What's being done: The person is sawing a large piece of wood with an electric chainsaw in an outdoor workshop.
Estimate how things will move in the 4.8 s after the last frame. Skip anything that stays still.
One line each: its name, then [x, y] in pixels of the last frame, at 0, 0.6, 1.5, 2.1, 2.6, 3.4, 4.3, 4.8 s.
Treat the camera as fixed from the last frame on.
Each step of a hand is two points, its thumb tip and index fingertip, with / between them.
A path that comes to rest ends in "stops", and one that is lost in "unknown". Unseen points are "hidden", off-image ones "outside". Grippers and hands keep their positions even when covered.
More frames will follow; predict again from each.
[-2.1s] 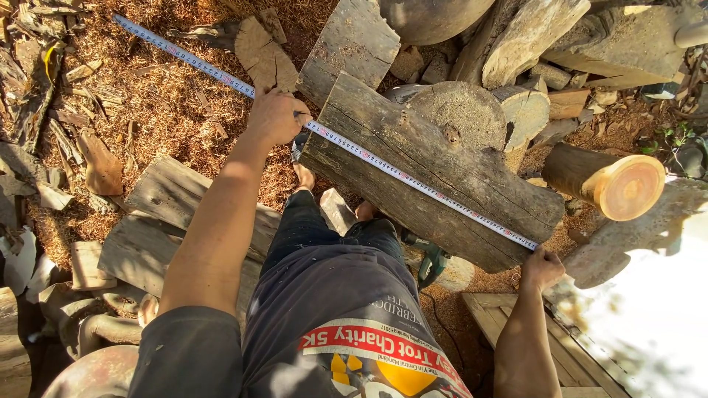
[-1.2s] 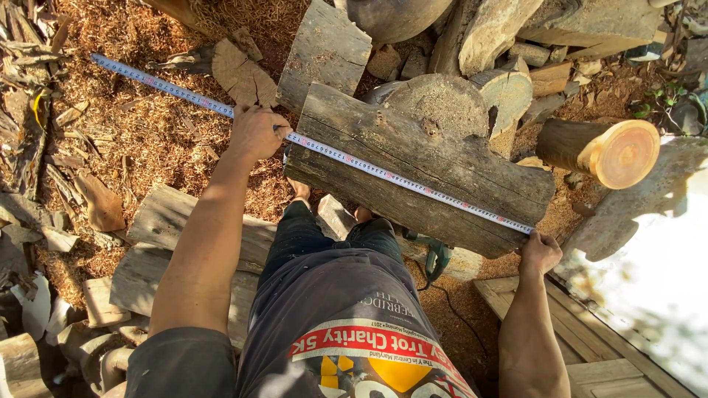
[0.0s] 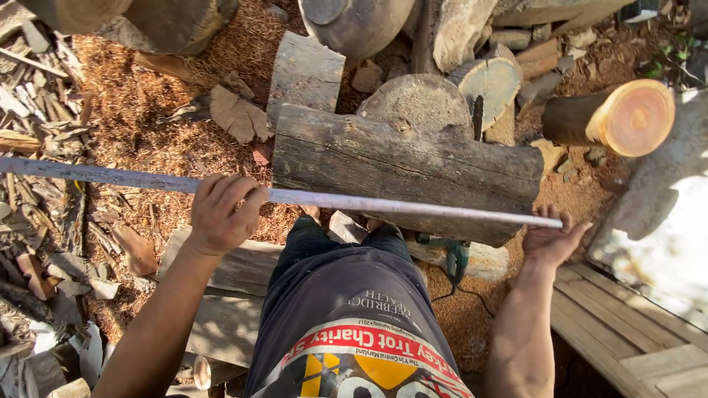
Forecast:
long white measuring ruler: [277, 196] [295, 192] [294, 152] [292, 161] [271, 171] [267, 183] [274, 183] [280, 188]
small dark marking pen: [250, 171] [247, 184] [252, 138] [247, 145] [241, 156] [233, 173] [245, 173] hidden
left hand: [258, 193]/[265, 188] [271, 189]/[261, 184] [269, 145]/[264, 146] [250, 150]/[257, 154] [252, 165]/[253, 165] [246, 176]/[247, 176] [251, 177]/[256, 178] [253, 182]/[259, 183]
right hand: [587, 227]/[564, 216] [566, 215]/[552, 213] [525, 210]/[527, 212] [526, 203]/[529, 209] [522, 214]/[521, 215] [498, 239]/[499, 237] stops

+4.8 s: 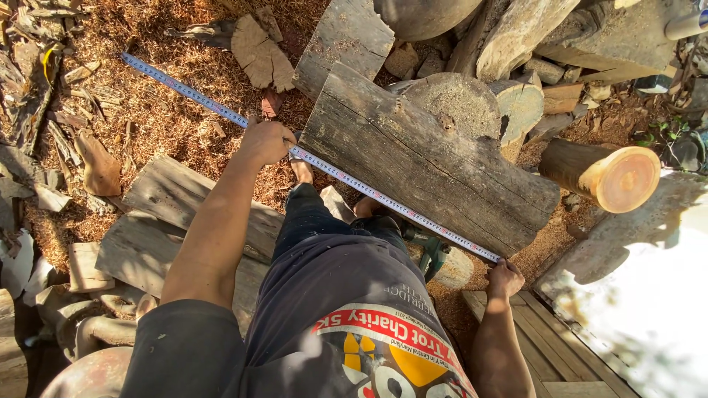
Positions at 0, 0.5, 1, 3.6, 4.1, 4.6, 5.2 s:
long white measuring ruler: [310, 159] [310, 160] [320, 121] hidden hidden hidden [276, 124]
large gray cracked log: [424, 160] [424, 160] [424, 160] hidden hidden [417, 185] [408, 195]
left hand: [289, 146]/[294, 149] [290, 148]/[294, 150] [306, 112]/[309, 114] unknown
right hand: [503, 260]/[500, 261] [503, 262]/[500, 261] [538, 245]/[535, 248] [485, 246]/[476, 240] [484, 229]/[470, 221] [499, 215]/[484, 211] [525, 197]/[517, 186]

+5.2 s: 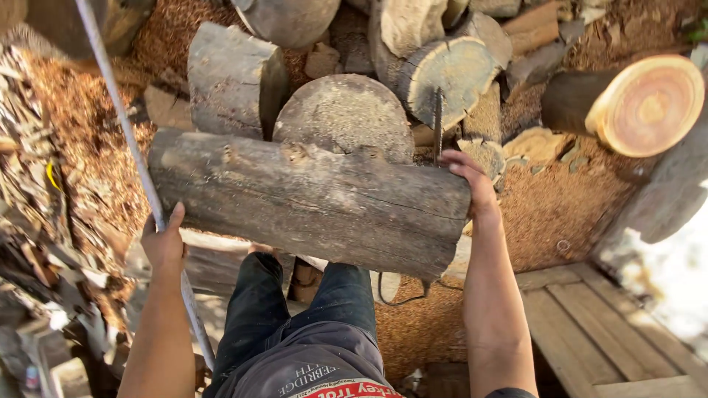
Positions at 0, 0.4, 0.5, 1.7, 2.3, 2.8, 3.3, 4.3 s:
long white measuring ruler: [142, 171] [147, 137] [147, 137] [127, 118] outside [101, 71] [101, 94] [148, 115]
large gray cracked log: [310, 202] [301, 190] [301, 187] [346, 171] [285, 178] [323, 189] [299, 178] [279, 152]
left hand: [179, 205]/[165, 212] [187, 201]/[174, 206] [188, 200]/[180, 206] [219, 241]/[228, 246] [166, 173]/[154, 166] [174, 169]/[201, 191] [159, 158]/[190, 168] [156, 164]/[160, 173]
right hand: [452, 165]/[446, 152] [462, 158]/[457, 159] [463, 156]/[458, 159] [473, 118]/[463, 122] unknown

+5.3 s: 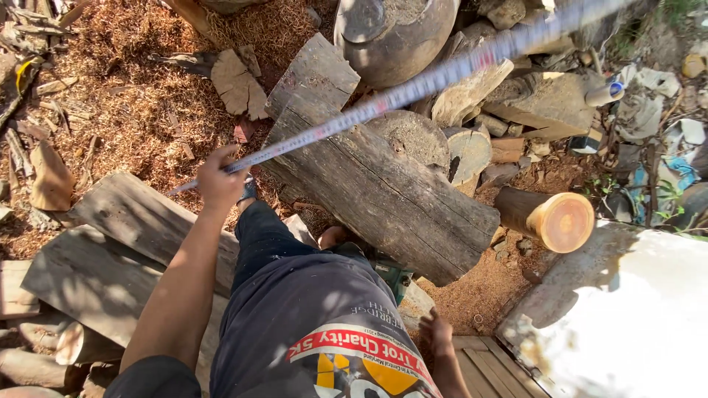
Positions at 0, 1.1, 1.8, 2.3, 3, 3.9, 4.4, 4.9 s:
long white measuring ruler: [371, 111] [139, 127] [183, 4] outside stops
large gray cracked log: [378, 186] [378, 186] [378, 186] [378, 186] [378, 186] [390, 170] [409, 168] [460, 149]
left hand: [249, 163]/[240, 150] [100, 64]/[113, 74] outside outside [185, 164]/[176, 165] [262, 120]/[276, 129] [263, 123]/[265, 127] [422, 28]/[416, 40]
right hand: [436, 310]/[429, 309] [359, 263]/[367, 260] [321, 255]/[331, 254] [313, 313]/[318, 316] [346, 262]/[355, 266] [523, 218]/[512, 221] [487, 211]/[471, 209] [480, 267]/[466, 260]

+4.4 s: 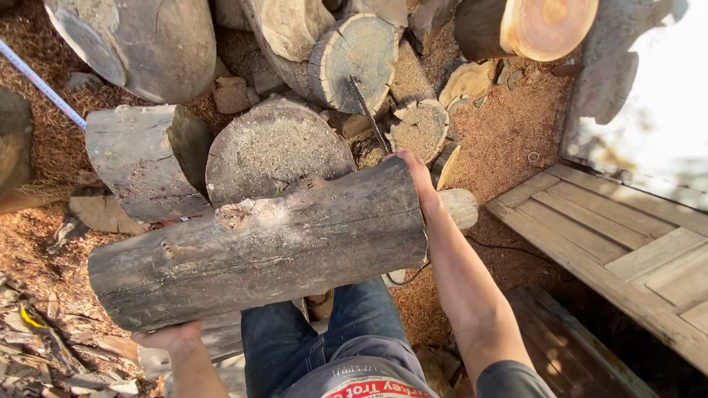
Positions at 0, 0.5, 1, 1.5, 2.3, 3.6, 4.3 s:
large gray cracked log: [260, 249] [282, 177] [285, 173] [299, 172] [331, 205] [336, 268] [332, 268]
left hand: [127, 334]/[147, 304] [85, 115]/[117, 104] [156, 28]/[154, 48] [281, 250]/[257, 223] [300, 173]/[227, 145] [316, 326]/[297, 298] [307, 350]/[311, 308]
right hand: [403, 151]/[390, 156] [446, 215]/[427, 218] [397, 267]/[378, 257] [379, 262]/[393, 249] [333, 327]/[353, 312] [455, 338]/[452, 331] [440, 335]/[439, 326]

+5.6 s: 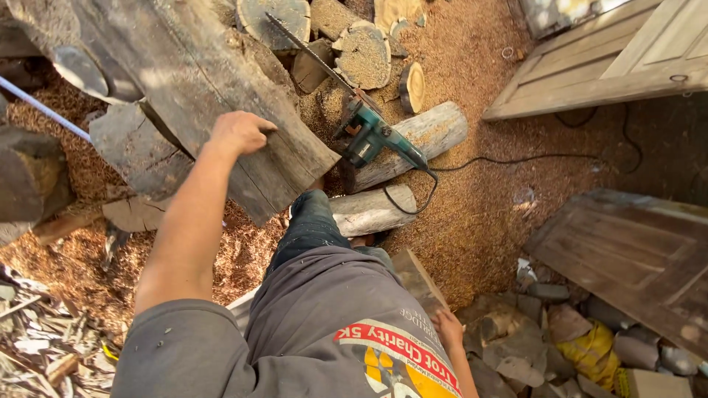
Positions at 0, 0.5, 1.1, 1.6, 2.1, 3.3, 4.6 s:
large gray cracked log: [199, 94] [232, 118] stops
green electric chainsaw: [368, 130] [368, 130] [368, 130] [368, 130] [385, 148] [343, 233] [338, 225]
left hand: [258, 137]/[278, 129] [198, 61]/[201, 32] [373, 231]/[365, 214] [381, 147]/[364, 147] [379, 121]/[372, 141] [363, 241]/[332, 243] [354, 232]/[329, 240]
right hand: [438, 310]/[437, 308] [429, 301]/[431, 295] [398, 287]/[410, 283] [355, 304]/[372, 301] [354, 306]/[376, 304] [379, 302]/[390, 282] [381, 292]/[387, 278]

